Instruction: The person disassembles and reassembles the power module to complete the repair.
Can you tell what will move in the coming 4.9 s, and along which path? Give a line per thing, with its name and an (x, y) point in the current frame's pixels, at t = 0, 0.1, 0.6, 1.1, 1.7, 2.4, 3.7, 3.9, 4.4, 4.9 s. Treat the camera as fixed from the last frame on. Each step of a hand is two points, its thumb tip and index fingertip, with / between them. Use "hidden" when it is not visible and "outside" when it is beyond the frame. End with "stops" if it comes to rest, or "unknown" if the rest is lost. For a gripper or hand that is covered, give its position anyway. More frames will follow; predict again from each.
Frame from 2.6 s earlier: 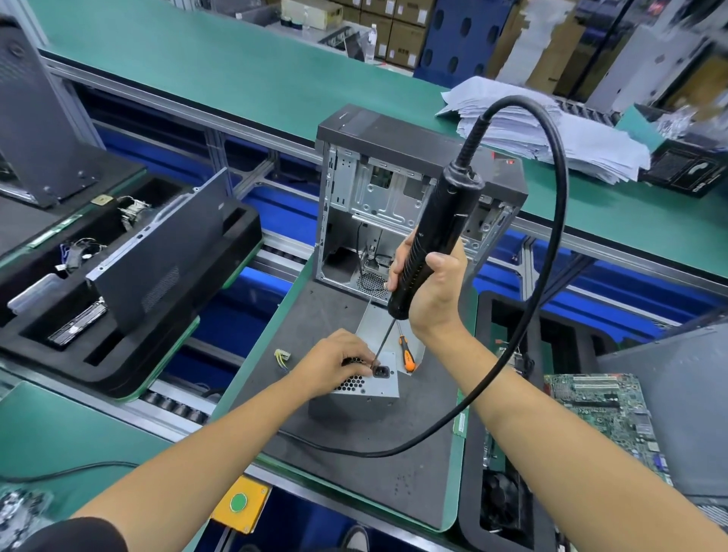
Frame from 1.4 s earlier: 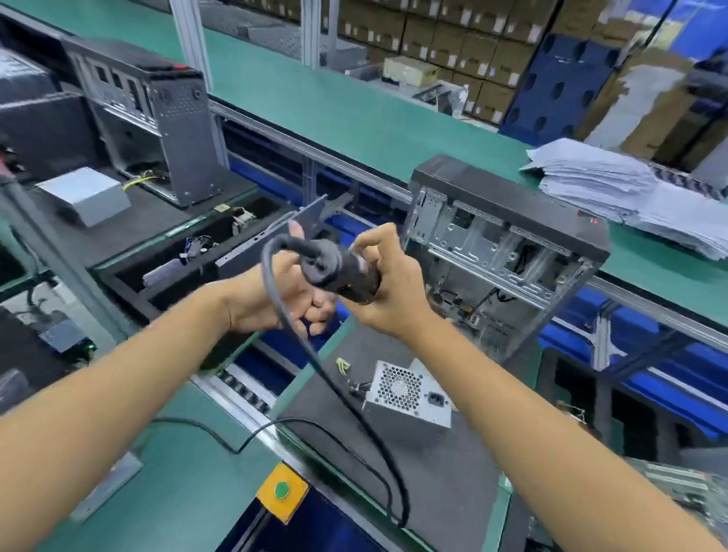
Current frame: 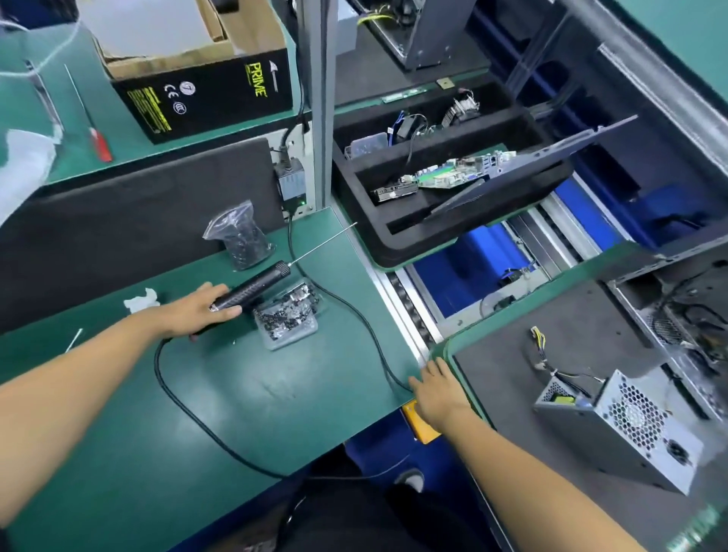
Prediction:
black corded electric screwdriver: (242, 293) (239, 290) (233, 280) (233, 279) (270, 271) (574, 377) (574, 377) (574, 377) hidden hidden
power supply unit with yellow wires: (621, 432) (621, 432) (621, 432) (621, 432) (621, 432) (626, 430) (624, 441) (603, 429) (621, 434) (603, 431)
orange-handled screwdriver: (668, 423) (668, 423) (668, 423) (668, 423) (668, 423) (669, 434) (672, 405) (648, 412) (638, 395) (712, 429)
left hand: (241, 309)/(226, 308) (241, 310)/(227, 306) (232, 300)/(221, 299) (225, 307)/(223, 289) (292, 279)/(282, 255) (649, 442)/(652, 382) (638, 438)/(641, 410) (630, 405)/(636, 379) (671, 390)/(716, 401) (624, 412)/(657, 383)
right hand: (420, 395)/(421, 377) (422, 396)/(423, 393) (362, 409)/(359, 418) (327, 425)/(329, 419) (359, 380)/(361, 373) outside (723, 432)/outside (690, 431)/(720, 445) (668, 421)/(687, 419) (722, 451)/outside

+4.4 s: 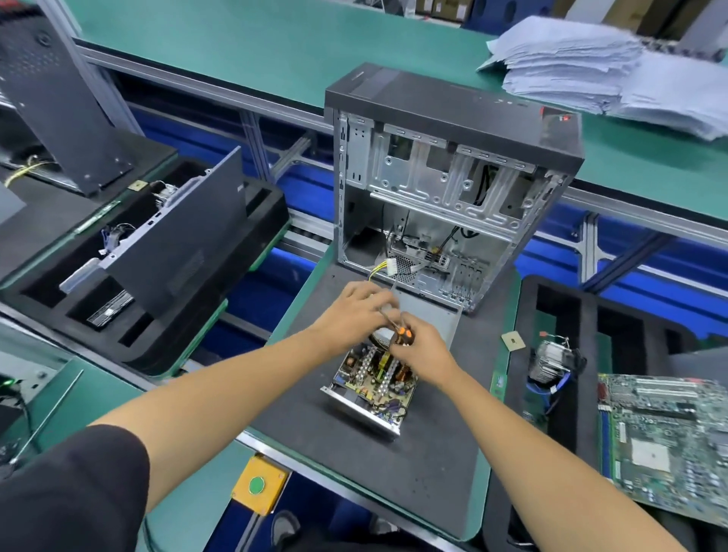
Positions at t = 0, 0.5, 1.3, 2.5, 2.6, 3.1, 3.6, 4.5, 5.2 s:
orange-handled screwdriver: (403, 331) (462, 316) (472, 316) (473, 323) (468, 313) (427, 299) (438, 294) (460, 303) (445, 294)
left hand: (379, 323)/(396, 313) (382, 358)/(386, 319) (436, 359)/(441, 340) (410, 357)/(421, 353) (412, 360)/(417, 354) (411, 368)/(423, 353) (430, 369)/(413, 358) (405, 353)/(392, 345) (410, 354)/(399, 344)
right hand: (395, 347)/(397, 338) (446, 338)/(455, 330) (440, 332)/(460, 328) (456, 338)/(468, 334) (453, 327)/(466, 324) (428, 323)/(431, 311) (428, 301)/(429, 308) (463, 316)/(462, 315) (467, 299)/(463, 291)

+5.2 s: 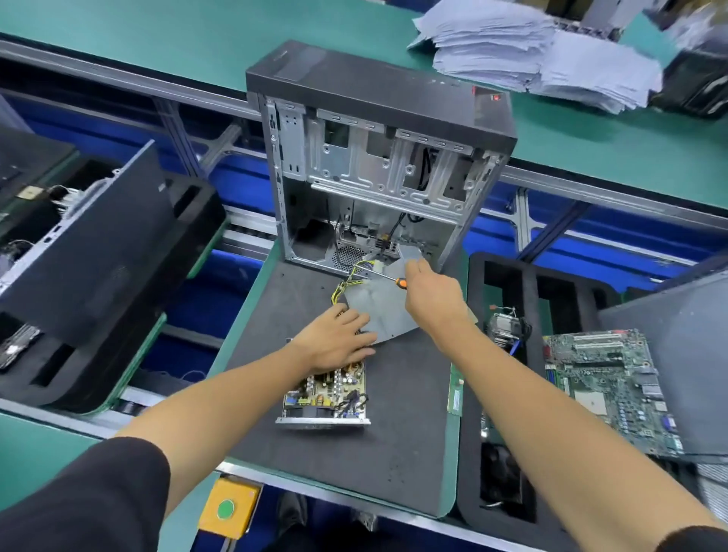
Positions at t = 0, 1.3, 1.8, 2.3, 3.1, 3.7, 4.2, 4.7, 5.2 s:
power supply unit with yellow wires: (326, 387) (297, 420) (297, 420) (297, 420) (297, 420) (297, 420) (297, 420) (302, 419) (318, 416)
silver metal power supply cover: (381, 299) (297, 269) (282, 286) (296, 400) (289, 385) (298, 394) (304, 388) (311, 386) (325, 385)
orange-handled screwdriver: (400, 282) (416, 263) (372, 340) (414, 382) (403, 363) (403, 374) stops
left hand: (372, 348)/(360, 338) (362, 335)/(356, 280) (324, 331)/(321, 230) (304, 400)/(365, 333) (319, 328)/(318, 338) (320, 349)/(314, 352) (319, 348)/(318, 352) (319, 350)/(319, 359) (318, 352)/(315, 365)
right hand: (422, 285)/(417, 277) (392, 292)/(409, 281) (369, 307)/(366, 316) (384, 352)/(382, 355) (372, 362)/(372, 367) (374, 373)/(372, 379) (379, 374)/(382, 385) (376, 379)/(383, 389) (376, 381)/(375, 390)

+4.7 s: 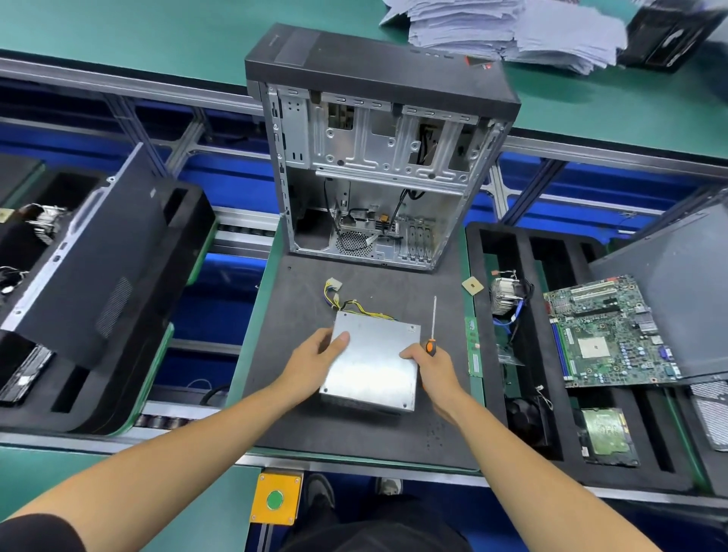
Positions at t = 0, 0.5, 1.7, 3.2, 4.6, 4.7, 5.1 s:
power supply unit with yellow wires: (367, 393) (379, 389) (407, 363) (412, 360) (463, 329) (462, 330) (435, 338)
silver metal power supply cover: (372, 361) (372, 362) (372, 365) (363, 369) (406, 343) (407, 346) (385, 354)
orange-handled screwdriver: (431, 345) (432, 348) (450, 328) (430, 312) hidden hidden hidden
left hand: (346, 333)/(345, 343) (345, 336)/(342, 349) (424, 375)/(405, 329) (408, 375)/(396, 340) (413, 392)/(401, 322) (414, 394)/(407, 329) (390, 399)/(399, 351)
right hand: (403, 353)/(412, 362) (403, 355)/(403, 364) (420, 340)/(415, 342) (416, 332)/(421, 328) (420, 328)/(406, 318) (417, 329)/(405, 318) (403, 332)/(389, 317)

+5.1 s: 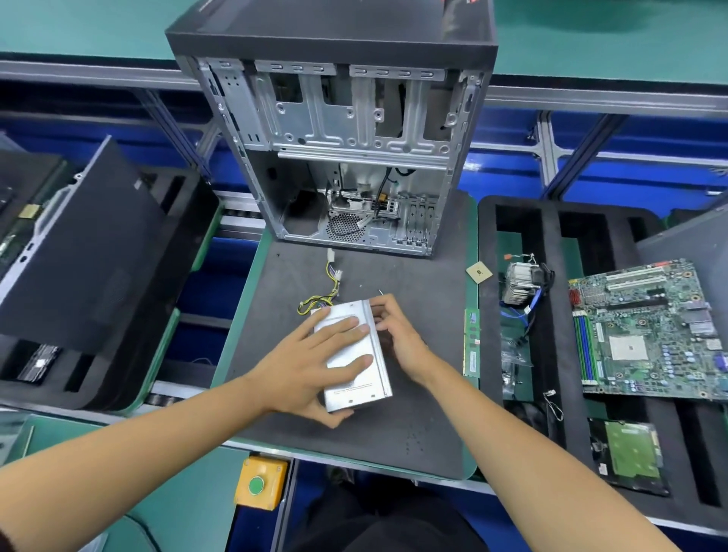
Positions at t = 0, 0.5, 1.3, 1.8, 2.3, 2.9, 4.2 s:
silver metal power supply cover: (353, 354) (338, 358) (341, 358) (338, 359) (341, 359) (340, 360) (333, 360)
left hand: (354, 403)/(369, 352) (336, 407)/(362, 356) (341, 420)/(364, 359) (325, 300)/(323, 312) (320, 303)/(320, 310) (314, 301)/(310, 309) (356, 407)/(347, 315)
right hand: (375, 331)/(362, 313) (357, 326)/(355, 322) (350, 312)/(340, 325) (333, 319)/(336, 307) (340, 315)/(349, 317) (356, 312)/(356, 322) (353, 304)/(361, 317)

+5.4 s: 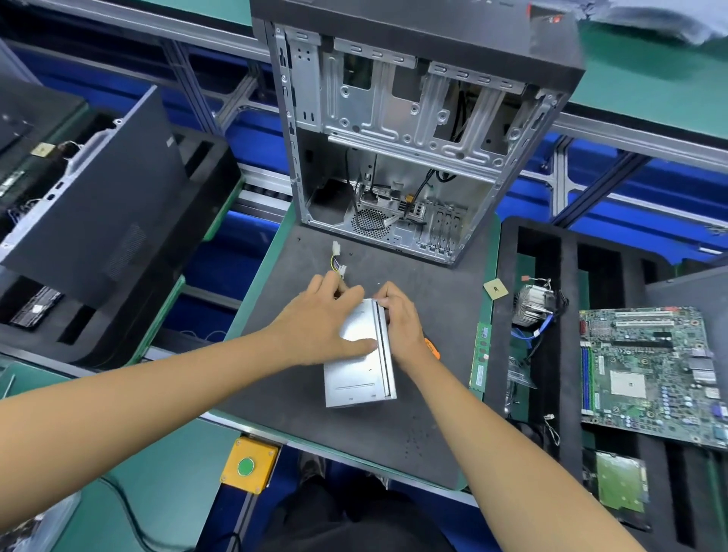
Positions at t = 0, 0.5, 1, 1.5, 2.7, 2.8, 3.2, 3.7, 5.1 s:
silver metal power supply cover: (356, 354) (355, 355) (356, 355) (356, 355) (360, 354) (363, 355) (357, 351) (375, 352) (373, 361)
left hand: (373, 343)/(353, 308) (376, 320)/(348, 307) (377, 323)/(343, 309) (379, 322)/(347, 312) (377, 321)/(354, 310) (378, 320)/(358, 311) (386, 320)/(366, 304) (388, 320)/(392, 292) (366, 311)/(343, 315)
right hand: (382, 300)/(381, 313) (384, 299)/(379, 313) (383, 299)/(380, 313) (381, 300)/(383, 312) (384, 316)/(370, 309) (380, 313)/(363, 306) (385, 308)/(361, 293) (403, 308)/(381, 293) (430, 326)/(421, 334)

